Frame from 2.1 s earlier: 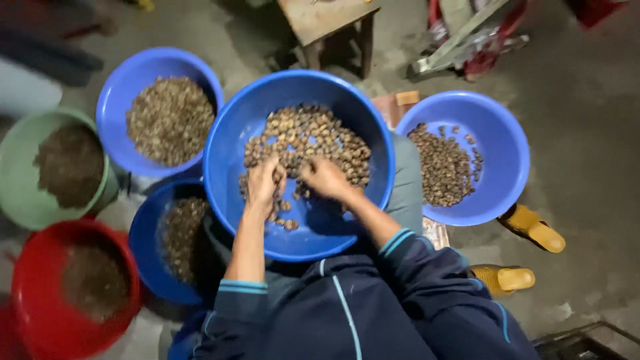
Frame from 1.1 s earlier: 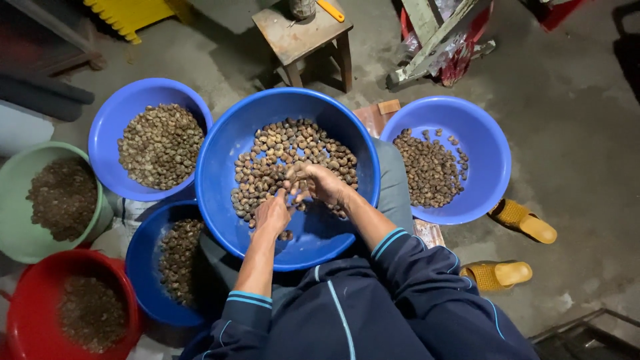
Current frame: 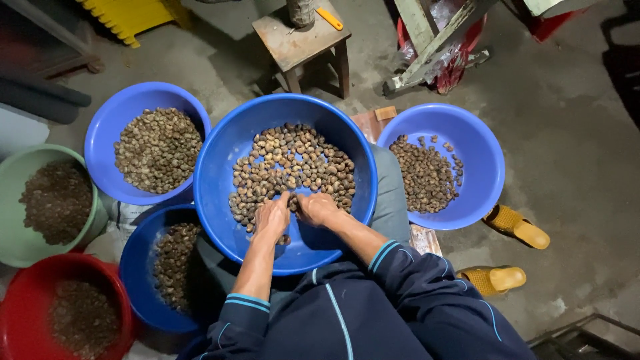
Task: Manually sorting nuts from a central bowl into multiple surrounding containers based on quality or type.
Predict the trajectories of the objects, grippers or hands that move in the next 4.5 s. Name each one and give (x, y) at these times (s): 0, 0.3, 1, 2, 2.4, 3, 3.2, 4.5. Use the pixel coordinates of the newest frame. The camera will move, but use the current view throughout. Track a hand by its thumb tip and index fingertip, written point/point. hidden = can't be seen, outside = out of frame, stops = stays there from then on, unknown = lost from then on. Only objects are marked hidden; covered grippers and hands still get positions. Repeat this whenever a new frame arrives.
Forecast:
handful of brown nuts: hidden hidden hidden hidden (306, 182) (297, 191) (298, 192) (301, 204)
left hand: (289, 211)/(287, 202) (285, 202)/(286, 197) (287, 207)/(288, 207) (260, 180)/(273, 185) (286, 197)/(288, 193) (285, 206)/(280, 196) (286, 203)/(282, 198) (300, 198)/(299, 195)
right hand: (296, 214)/(305, 203) (302, 208)/(310, 199) (294, 198)/(303, 195) (301, 202)/(296, 197) (303, 162)/(301, 166) (294, 182)/(297, 194) (299, 205)/(304, 202) (293, 179)/(292, 194)

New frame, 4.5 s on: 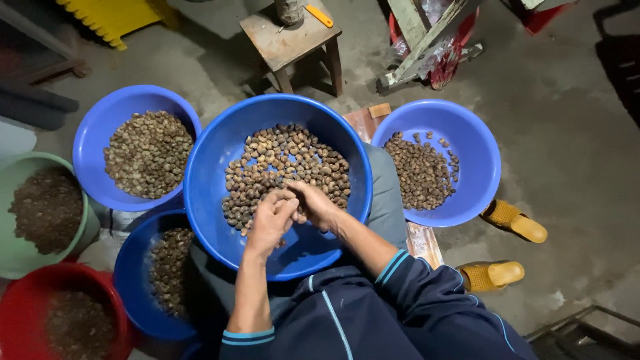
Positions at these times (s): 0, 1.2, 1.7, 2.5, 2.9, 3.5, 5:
handful of brown nuts: (296, 205) (405, 161) hidden hidden hidden hidden hidden
left hand: (295, 200)/(294, 197) (275, 246)/(272, 234) (277, 221)/(276, 230) (283, 234)/(279, 222) (280, 234)/(270, 219) (256, 201)/(263, 211) (262, 202)/(264, 220)
right hand: (288, 181)/(286, 196) (417, 143)/(408, 150) (425, 139)/(436, 135) (296, 236)/(295, 235) (289, 212)/(293, 215) (301, 216)/(295, 209) (288, 188)/(290, 198)

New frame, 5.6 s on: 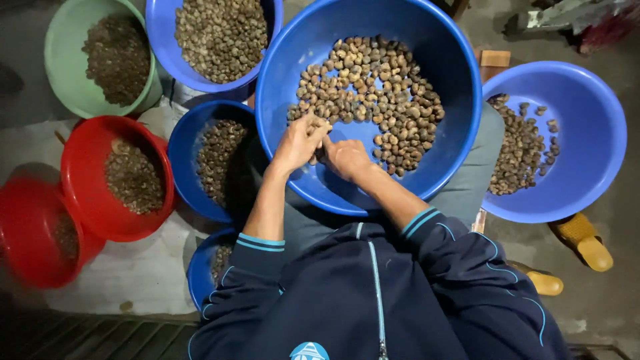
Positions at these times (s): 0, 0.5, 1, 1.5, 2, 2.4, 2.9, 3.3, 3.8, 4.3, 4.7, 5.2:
large blue basin of nuts: (368, 102) (368, 102) (368, 102) (368, 102) (368, 102) (368, 102) (368, 102) (368, 102) (368, 102) (368, 102) (368, 102) (353, 109)
handful of brown nuts: hidden hidden hidden hidden (369, 122) (356, 128) (359, 133) (436, 119) (514, 170) hidden hidden hidden
left hand: (327, 130)/(325, 131) (317, 148)/(309, 147) (320, 110)/(324, 112) (335, 128)/(328, 125) (340, 133)/(334, 124) (355, 109)/(351, 105) (376, 129)/(378, 118) (330, 141)/(326, 134) (321, 150)/(317, 138) (336, 157)/(332, 149) (330, 128)/(338, 123) (294, 106)/(296, 111)
right hand: (330, 155)/(326, 140) (338, 145)/(346, 142) (335, 136)/(344, 129) (350, 120)/(357, 119) (371, 100)/(368, 111) (364, 100)/(349, 119) (371, 101)/(351, 116) (451, 92)/(434, 98) (534, 157)/(519, 158) (536, 153)/(530, 154) (528, 138)/(523, 132) (449, 141)/(448, 129)

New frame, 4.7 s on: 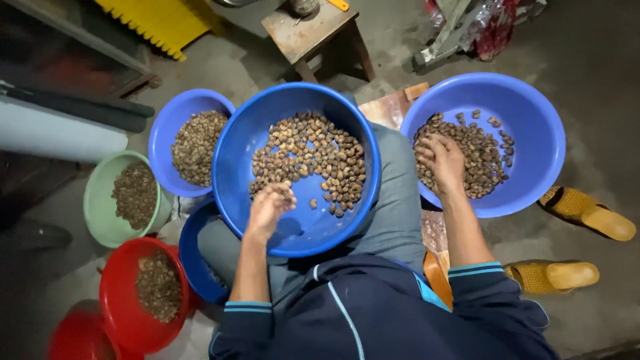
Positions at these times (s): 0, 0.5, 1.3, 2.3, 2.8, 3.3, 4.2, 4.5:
left hand: (280, 195)/(285, 189) (246, 190)/(250, 193) (248, 199)/(253, 196) (263, 212)/(266, 213) (270, 216)/(267, 214) (230, 185)/(240, 184) (281, 205)/(273, 206) (280, 206)/(274, 211)
right hand: (434, 141)/(433, 137) (354, 170)/(351, 161) (284, 217)/(274, 210) (295, 212)/(294, 194) (291, 205)/(300, 196) (274, 208)/(280, 204) (295, 172)/(288, 166) (296, 171)/(298, 183)

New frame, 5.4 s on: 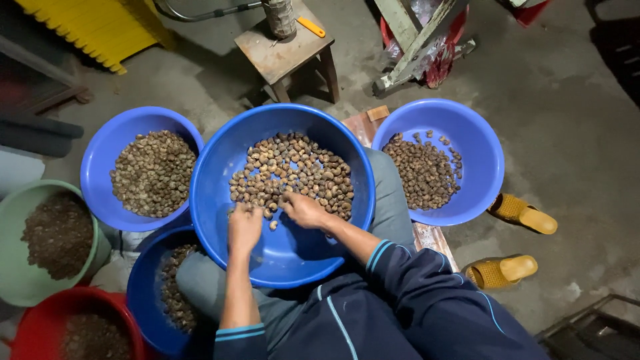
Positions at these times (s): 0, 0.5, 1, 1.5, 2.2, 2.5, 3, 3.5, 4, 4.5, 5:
handful of brown nuts: hidden hidden hidden hidden (286, 205) (279, 209) (336, 174) (430, 189) hidden hidden hidden
left hand: (259, 210)/(259, 215) (234, 200)/(243, 206) (261, 213)/(261, 216) (268, 222)/(255, 219) (264, 200)/(263, 212) (287, 202)/(282, 203) (257, 223)/(244, 211) (264, 226)/(259, 211) (263, 214)/(270, 209) (267, 213)/(267, 222) (269, 223)/(271, 222)
right hand: (284, 207)/(284, 209) (277, 221)/(276, 215) (280, 209)/(277, 206) (283, 210)/(285, 205) (282, 181)/(279, 199) (281, 182)/(278, 202) (335, 146)/(327, 160) (441, 178)/(433, 183) (384, 152)/(380, 145) (290, 233)/(285, 228) (299, 219)/(297, 215)

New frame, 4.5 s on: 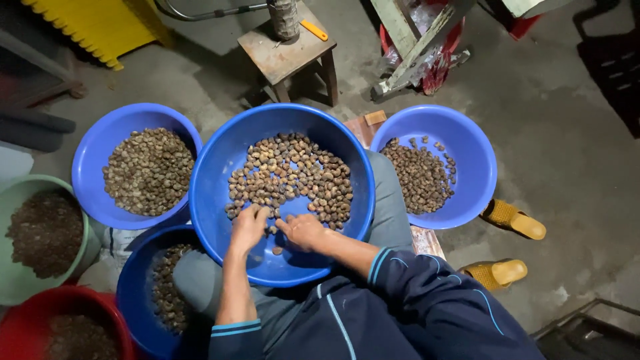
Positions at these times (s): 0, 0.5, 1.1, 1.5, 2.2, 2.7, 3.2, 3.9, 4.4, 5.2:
handful of brown nuts: hidden hidden (287, 211) hidden hidden (299, 203) hidden hidden hidden hidden
left hand: (265, 211)/(265, 219) (266, 220)/(269, 219) (266, 229)/(254, 222) (264, 232)/(253, 231) (247, 199)/(257, 205) (257, 226)/(250, 221) (264, 230)/(257, 216) (248, 206)/(249, 217) (256, 219)/(248, 214) (251, 225)/(236, 217)
right hand: (287, 231)/(283, 225) (296, 217)/(294, 213) (286, 207)/(272, 201) (278, 207)/(284, 214) (286, 243)/(278, 217) (290, 181)/(291, 193) (274, 222)/(278, 215) (270, 220)/(259, 208) (271, 216)/(264, 204) (267, 251)/(266, 232)

